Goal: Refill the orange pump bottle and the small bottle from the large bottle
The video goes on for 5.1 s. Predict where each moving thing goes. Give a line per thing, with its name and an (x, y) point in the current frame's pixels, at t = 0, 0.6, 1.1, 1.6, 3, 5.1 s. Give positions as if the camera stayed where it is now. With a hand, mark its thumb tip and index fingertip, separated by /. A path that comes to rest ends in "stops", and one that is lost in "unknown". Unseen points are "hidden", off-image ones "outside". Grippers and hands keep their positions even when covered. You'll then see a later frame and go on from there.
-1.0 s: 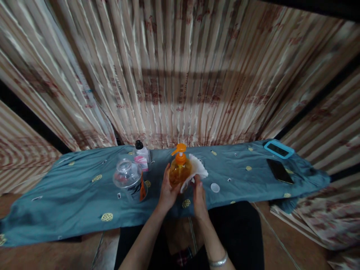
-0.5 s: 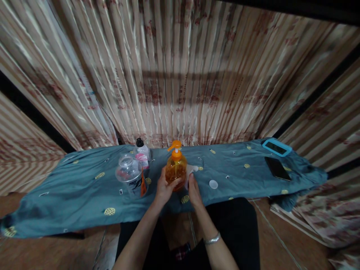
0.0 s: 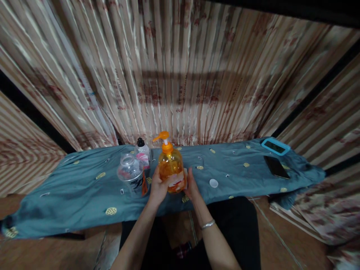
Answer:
orange pump bottle: (170, 167) (174, 166) (173, 164) (179, 168) (181, 161) (203, 143)
white tissue: (189, 183) (185, 196) (186, 159) (190, 164) (195, 168) (195, 168)
left hand: (176, 174)/(168, 163) (178, 173)/(170, 163) (177, 174)/(171, 164) (177, 180)/(169, 165) (184, 172)/(176, 162) (167, 197)/(169, 185)
right hand: (186, 166)/(175, 169) (192, 185)/(186, 189) (183, 160)/(181, 158) (189, 156)/(180, 160) (174, 185)/(189, 163) (202, 159)/(211, 154)

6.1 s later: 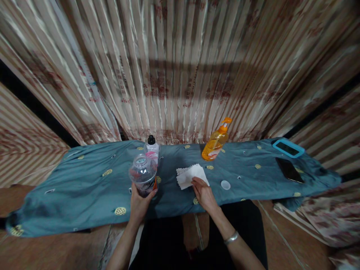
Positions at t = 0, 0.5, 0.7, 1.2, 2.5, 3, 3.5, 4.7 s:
white tissue: (191, 176) (201, 181) stops
large clear bottle with orange label: (145, 178) (144, 178) (144, 178) (146, 176) (153, 174) stops
small clear bottle with pink label: (152, 151) (152, 151) (152, 152) (186, 161) (195, 167) stops
black bottle cap: (151, 140) (151, 140) (151, 140) (192, 147) (200, 154) stops
left hand: (155, 187)/(141, 181) (155, 188)/(142, 184) (156, 189)/(142, 184) (157, 188)/(143, 181) (181, 202)/(176, 188) (199, 178)/(190, 164) stops
right hand: (190, 186)/(189, 183) (155, 161)/(162, 148) (150, 158)/(153, 154) (182, 169)/(186, 167) (189, 178)/(193, 172) (192, 180)/(196, 171) (192, 156)/(196, 155) (193, 159)/(194, 151)

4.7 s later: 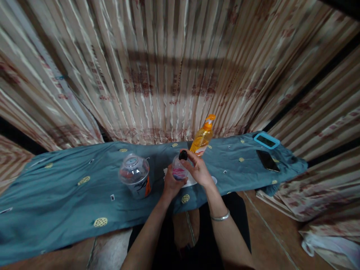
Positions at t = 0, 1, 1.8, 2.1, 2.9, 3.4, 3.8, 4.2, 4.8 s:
large clear bottle with orange label: (136, 178) (136, 178) (136, 178) (136, 178) (136, 178) (136, 178) (137, 178) (137, 184) (204, 213)
black bottle cap: (183, 155) (183, 155) (184, 154) (198, 149) (198, 171) (198, 171) (198, 171) (198, 171) hidden
left hand: (186, 178)/(177, 166) (186, 178)/(177, 166) (186, 179)/(177, 166) (186, 178)/(177, 167) (188, 179)/(176, 164) (173, 204)/(163, 187) (146, 191)/(122, 176) (150, 192)/(137, 182) (189, 234)/(185, 189)
right hand: (178, 159)/(179, 150) (176, 159)/(183, 149) (179, 157)/(180, 150) (195, 150)/(194, 149) (197, 174)/(203, 166) (191, 195)/(196, 183) (165, 225)/(166, 208) (162, 229)/(162, 217) (221, 234)/(203, 223)

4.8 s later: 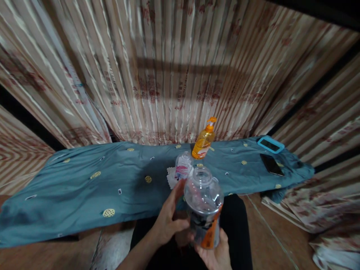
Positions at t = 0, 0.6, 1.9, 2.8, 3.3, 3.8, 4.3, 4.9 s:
large clear bottle with orange label: (204, 208) (215, 190) (230, 195) (239, 198) (242, 200) stops
right hand: (219, 227)/(203, 218) (230, 206)/(224, 199) (248, 221)/(246, 207) (252, 229)/(260, 209) (254, 230)/(265, 210) (255, 232)/(269, 212) (253, 230)/(271, 214) (252, 229)/(272, 212)

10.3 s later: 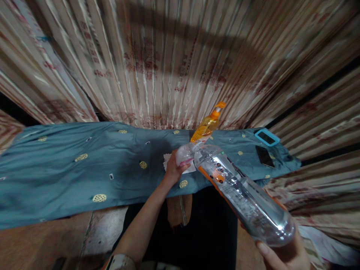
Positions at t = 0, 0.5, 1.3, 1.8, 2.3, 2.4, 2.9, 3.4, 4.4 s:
large clear bottle with orange label: (243, 194) (243, 194) (242, 194) (240, 193) (240, 192) (239, 192) (238, 193) (238, 192) (235, 195)
right hand: (255, 227)/(273, 205) (253, 227)/(273, 205) (252, 226)/(269, 205) (253, 226)/(269, 203) (254, 227)/(268, 203) (253, 227)/(267, 203) (252, 227)/(269, 202) (249, 226)/(270, 200) (240, 228)/(263, 205)

